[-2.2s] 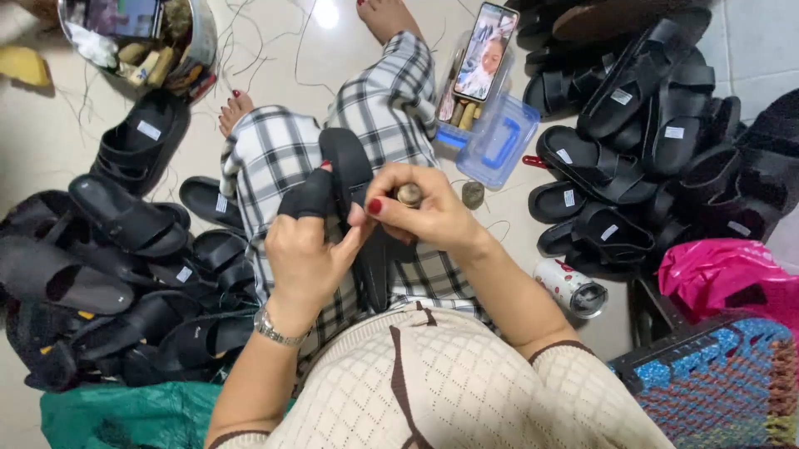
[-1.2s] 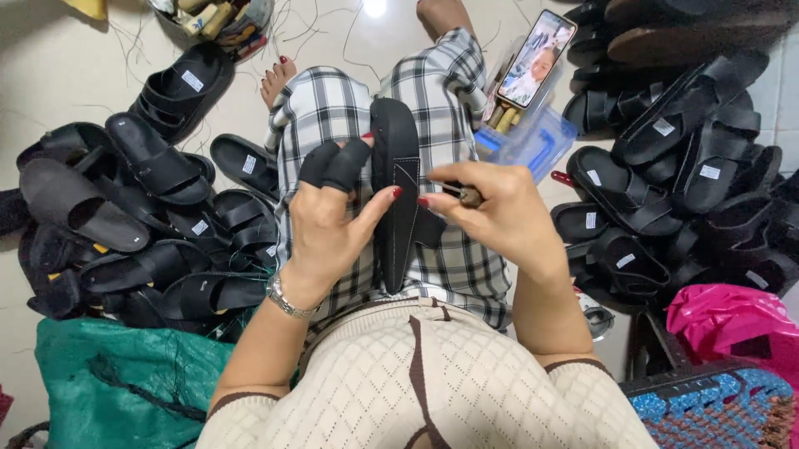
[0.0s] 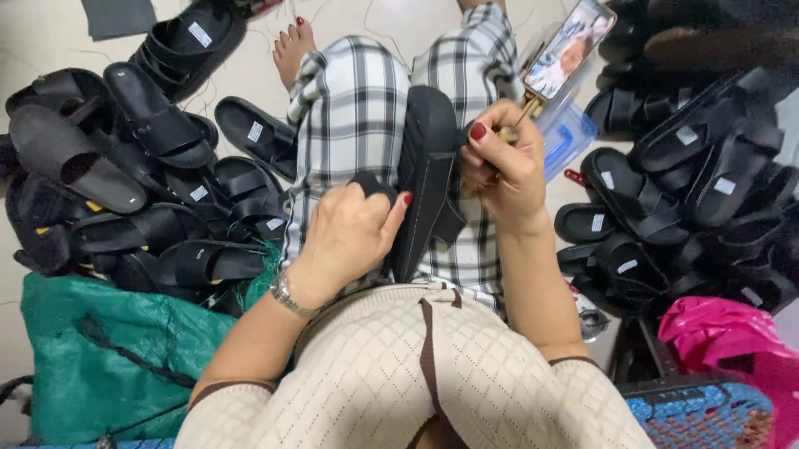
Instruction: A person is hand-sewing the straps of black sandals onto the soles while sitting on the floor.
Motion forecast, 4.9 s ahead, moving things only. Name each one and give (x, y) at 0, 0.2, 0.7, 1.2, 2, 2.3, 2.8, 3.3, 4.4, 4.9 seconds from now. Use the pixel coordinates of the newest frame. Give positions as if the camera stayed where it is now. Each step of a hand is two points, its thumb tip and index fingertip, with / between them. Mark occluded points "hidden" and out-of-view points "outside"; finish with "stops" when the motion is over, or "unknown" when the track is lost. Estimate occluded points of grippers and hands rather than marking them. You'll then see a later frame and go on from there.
black strap sandal: (427, 181) (416, 181) (402, 193) (402, 208) (380, 193) stops
wooden-handled sewing awl: (509, 132) (506, 111) hidden hidden hidden hidden hidden hidden hidden hidden
white sewing thread: (444, 155) (433, 158) (384, 164) (385, 172) (375, 166) hidden hidden hidden (365, 176) hidden
left hand: (410, 204)/(371, 223) (283, 210)/(270, 230) (389, 205)/(375, 98) (399, 206)/(388, 130) (361, 201)/(370, 177) (395, 218)/(388, 199) (394, 222)/(392, 201) (383, 194)/(384, 172) (248, 168)/(233, 161) (351, 210)/(362, 188)
right hand: (481, 125)/(482, 134) (495, 134)/(503, 92) (470, 172)/(418, 150) (476, 186)/(421, 157) (430, 170)/(430, 160) (433, 168)/(421, 158) (438, 165)/(415, 154) (435, 167)/(413, 157) (440, 165)/(424, 152) (433, 170)/(416, 153)

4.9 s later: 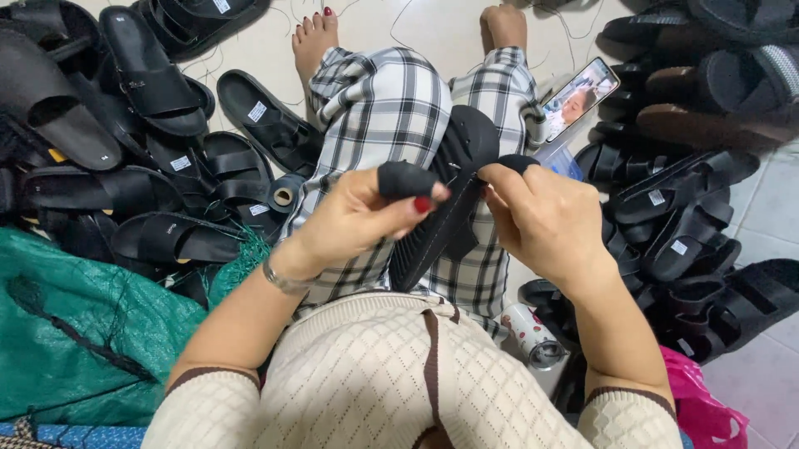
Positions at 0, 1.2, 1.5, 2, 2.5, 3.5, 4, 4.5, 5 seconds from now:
black strap sandal: (449, 202) (461, 208) (460, 209) (452, 203) (452, 203) (458, 195) (465, 195) (465, 195) (459, 202)
wooden-handled sewing awl: hidden hidden (532, 232) (691, 210) (580, 204) (550, 191) (578, 155) (554, 176) (528, 197)
white sewing thread: hidden hidden (490, 196) (488, 178) (507, 180) (498, 171) (494, 167) (474, 170) (463, 169)
left hand: (423, 207)/(441, 190) (455, 232)/(451, 180) (444, 216)/(445, 185) (280, 153)/(247, 116) (437, 239)/(435, 236) (437, 232)/(400, 251) (343, 243)/(349, 239) (453, 217)/(472, 106) (461, 211)/(468, 127)
right hand: (494, 187)/(487, 168) (532, 219)/(531, 202) (525, 234)/(510, 197) (657, 180)/(684, 155) (533, 189)/(532, 184) (518, 153)/(514, 159) (557, 167)/(589, 119) (528, 203)/(505, 171) (526, 211)/(501, 170)

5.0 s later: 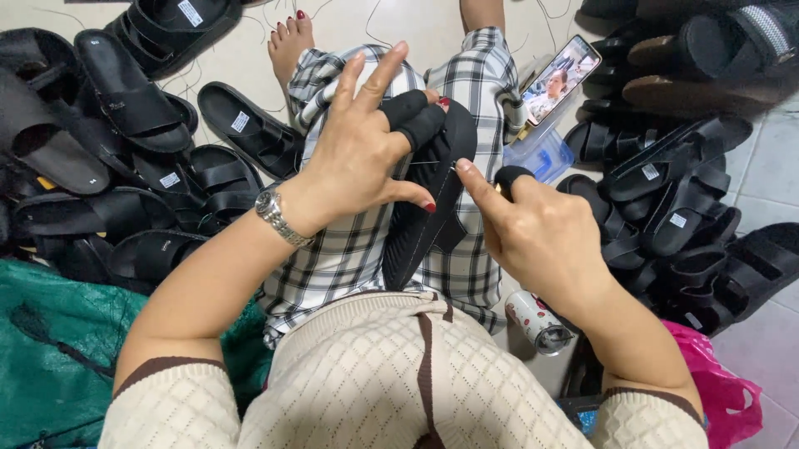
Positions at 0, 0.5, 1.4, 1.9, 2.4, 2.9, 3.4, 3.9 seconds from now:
wooden-handled sewing awl: (497, 188) hidden hidden (544, 234) (505, 206) (512, 193) (500, 198) (503, 189)
white sewing thread: (429, 163) (441, 171) (462, 186) (468, 178) (465, 176) (460, 172) stops
left hand: (431, 207)/(431, 119) (420, 202)/(387, 178) (433, 227)/(421, 168) (430, 218)/(420, 160) (397, 189)/(392, 165) (359, 176)/(348, 147) (359, 184)/(352, 156) (351, 181)/(339, 148)
right hand: (496, 203)/(466, 162) (462, 191)/(461, 166) (542, 268)/(532, 229) (496, 247)/(498, 246) (499, 189)/(490, 183) (477, 191)/(492, 170) (478, 185)/(475, 182) (478, 186)/(473, 178)

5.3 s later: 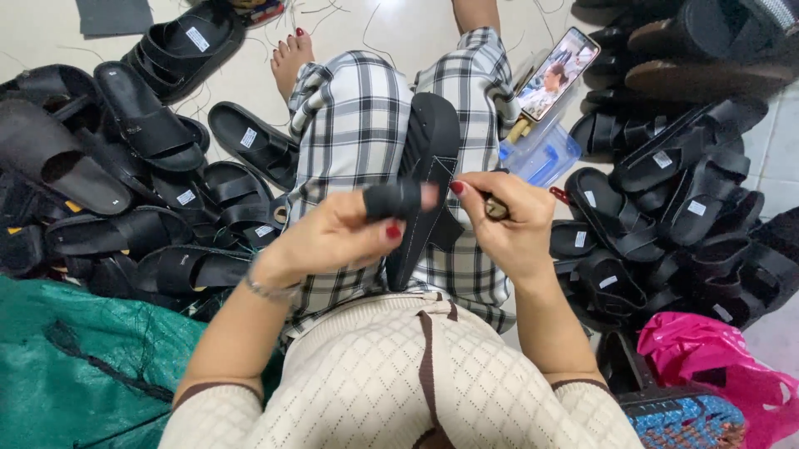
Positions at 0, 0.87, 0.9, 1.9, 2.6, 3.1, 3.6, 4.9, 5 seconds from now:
wooden-handled sewing awl: (494, 207) (505, 179) (528, 170) (508, 238) stops
red thread snips: (559, 195) hidden hidden hidden hidden (562, 206) (461, 185) (406, 157) (410, 160)
white sewing thread: (441, 172) hidden hidden hidden hidden (372, 157) (398, 168) (392, 158) (391, 156)
left hand: (398, 230)/(430, 208) (354, 216)/(353, 202) (333, 218)/(345, 189) (317, 113)/(317, 89) (296, 127)/(298, 98) (335, 148)/(305, 103) (365, 172)/(367, 174) (381, 157)/(367, 172) (384, 155)/(368, 169)
right hand: (460, 183)/(454, 183) (477, 170)/(478, 168) (493, 164)/(495, 162) (534, 207)/(537, 206) (523, 232)/(541, 227) (558, 209)/(564, 204) (451, 190)/(447, 154) (404, 148)/(391, 132) (407, 148)/(394, 134)

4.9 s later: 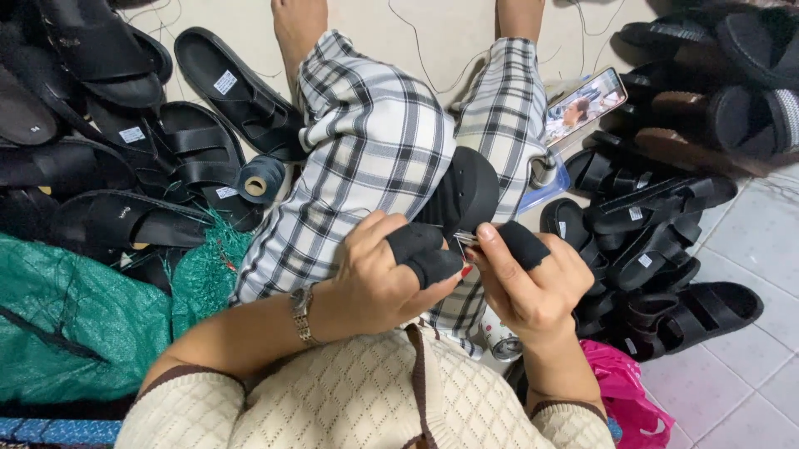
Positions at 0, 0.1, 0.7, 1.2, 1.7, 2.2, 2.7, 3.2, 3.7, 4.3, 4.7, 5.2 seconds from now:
black strap sandal: (459, 206) (459, 206) (459, 206) (459, 206) (459, 206) (459, 206) (549, 149) (547, 171) (712, 223) stops
red thread snips: (469, 239) (471, 243) (518, 260) (529, 274) (500, 282) (477, 289) (642, 298) (561, 307) (677, 353) (521, 234) (510, 233) hidden
white sewing thread: (459, 248) (461, 248) (426, 235) (450, 240) (463, 249) hidden hidden hidden hidden hidden hidden hidden
left hand: (458, 262)/(433, 271) (463, 261)/(438, 270) (470, 355)/(424, 327) (428, 247)/(372, 287) (436, 253)/(399, 281) (330, 235)/(319, 227) (317, 254)/(311, 253) (403, 289)/(396, 280) (383, 271)/(379, 267) (355, 253)/(345, 260) (365, 275)/(354, 280) (277, 181)/(266, 188)
right hand: (480, 246)/(474, 227) (483, 246)/(475, 228) (497, 264)/(510, 238) (516, 289)/(537, 259) (518, 280)/(514, 286) (507, 267)/(478, 232) (597, 288)/(620, 273) (553, 298)/(546, 321) (683, 355)/(669, 344) (510, 242)/(532, 248) (467, 248)/(483, 238) (285, 28)/(289, 24)

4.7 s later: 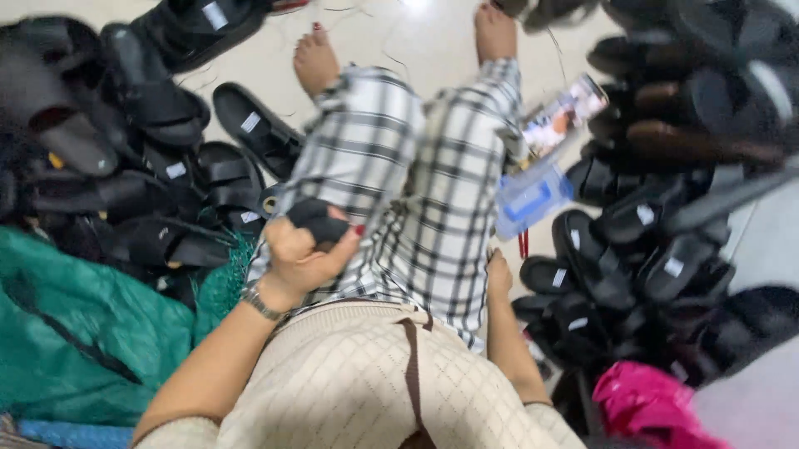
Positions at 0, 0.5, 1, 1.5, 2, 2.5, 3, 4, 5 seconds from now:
black strap sandal: (256, 127) (256, 127) (262, 158) (264, 164) (357, 185) (345, 181) (366, 183) (390, 212) (400, 156)
wooden-handled sewing awl: hidden hidden hidden hidden hidden (432, 259) (433, 265) (391, 299) (396, 215)
left hand: (354, 228)/(344, 234) (291, 198)/(282, 206) (309, 178)/(287, 170) (291, 168)/(283, 173) (317, 259)/(308, 266) (341, 271)/(352, 262) (355, 286)/(354, 254) (398, 269)/(374, 262) (430, 275)/(410, 246)
right hand: (482, 261)/(498, 251) (296, 77)/(299, 75) (314, 84)/(307, 74) (294, 75)/(279, 61) (590, 203)/(578, 177) (450, 281)/(470, 211) (449, 271)/(488, 212) (434, 232)/(439, 208) (420, 203)/(446, 164)

